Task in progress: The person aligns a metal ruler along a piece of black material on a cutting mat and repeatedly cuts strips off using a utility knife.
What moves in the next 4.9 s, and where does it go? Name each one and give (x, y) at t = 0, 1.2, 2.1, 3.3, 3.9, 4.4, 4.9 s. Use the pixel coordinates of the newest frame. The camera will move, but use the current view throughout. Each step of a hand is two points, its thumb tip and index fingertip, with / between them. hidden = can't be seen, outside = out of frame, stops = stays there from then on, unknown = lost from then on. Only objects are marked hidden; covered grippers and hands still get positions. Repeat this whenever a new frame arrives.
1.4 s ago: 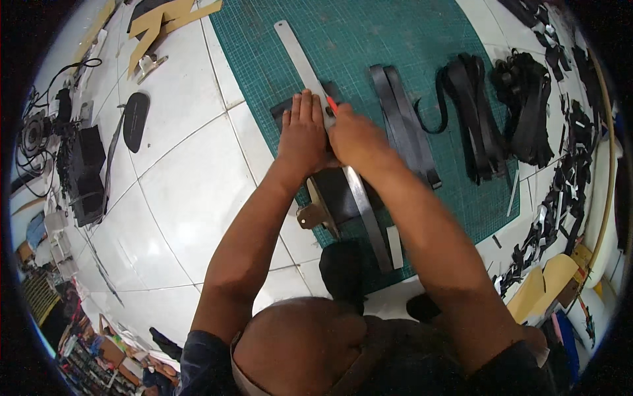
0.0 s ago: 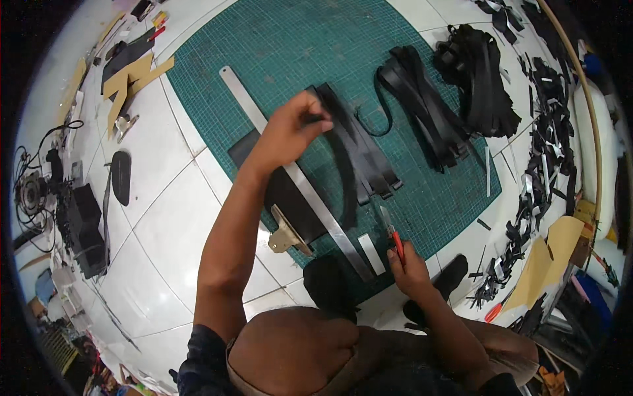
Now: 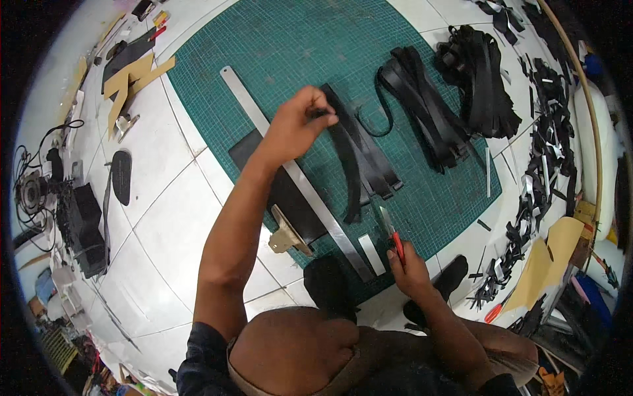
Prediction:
red utility knife: (396, 239) (349, 233) (376, 246) (300, 96) stops
long metal ruler: (296, 173) (296, 173) (296, 173) (286, 157) (284, 150) (285, 153) (291, 157)
small white template strip: (372, 254) hidden (377, 235) (289, 136) stops
black material sheet: (282, 193) (277, 170) (284, 170) (302, 188) stops
large metal bulldog clip: (287, 236) (296, 220) stops
black strip: (347, 163) (341, 142) stops
left hand: (329, 121)/(321, 112) (295, 219)/(276, 200) (263, 153)/(239, 134) (296, 171)/(263, 122) stops
right hand: (390, 253)/(397, 249) (347, 251)/(357, 238) (362, 260)/(378, 244) (287, 125)/(304, 112) (282, 123)/(300, 112) (283, 123)/(299, 114) (287, 119)/(303, 109)

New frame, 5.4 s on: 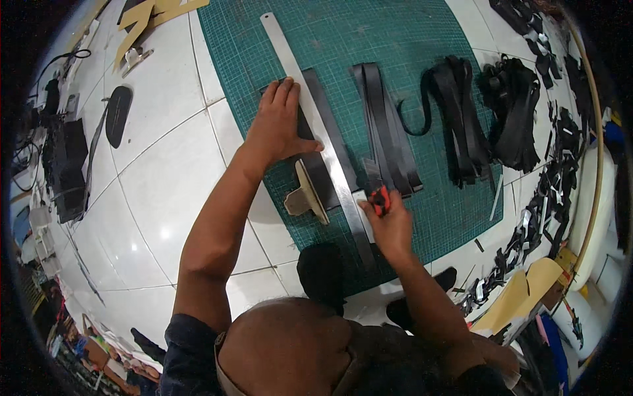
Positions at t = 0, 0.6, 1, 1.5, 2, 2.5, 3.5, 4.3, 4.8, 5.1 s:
red utility knife: (379, 196) (379, 206) (369, 154) (315, 96) (349, 165) (370, 230) (346, 173) (341, 124) stops
small white template strip: (365, 216) (369, 221) (384, 255) stops
right hand: (362, 205)/(379, 202) (367, 215)/(382, 210) (363, 175)/(376, 164) (321, 119)/(332, 111) (353, 191)/(361, 178) (373, 253)/(381, 245) (350, 200)/(359, 185) (328, 148)/(347, 138) (334, 147)/(351, 134) (335, 147)/(351, 136)

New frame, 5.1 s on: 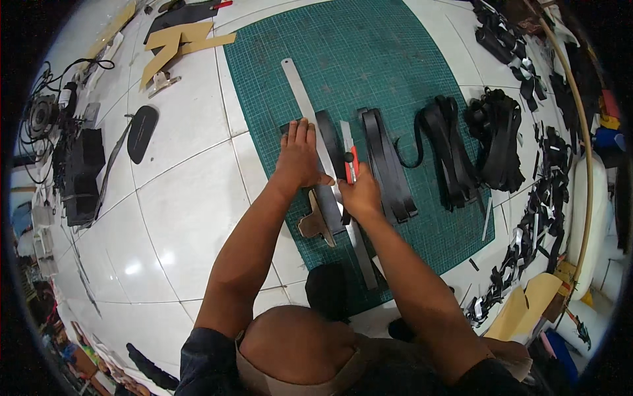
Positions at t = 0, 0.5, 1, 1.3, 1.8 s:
red utility knife: (350, 158) (376, 132) (378, 117) (410, 110) (416, 166)
black strip: (340, 163) (354, 146) (357, 140) (383, 146) (393, 169)
right hand: (342, 180)/(355, 171) (352, 148)/(364, 142) (350, 139)/(365, 132) (381, 135)/(397, 128) (395, 181)/(406, 175)

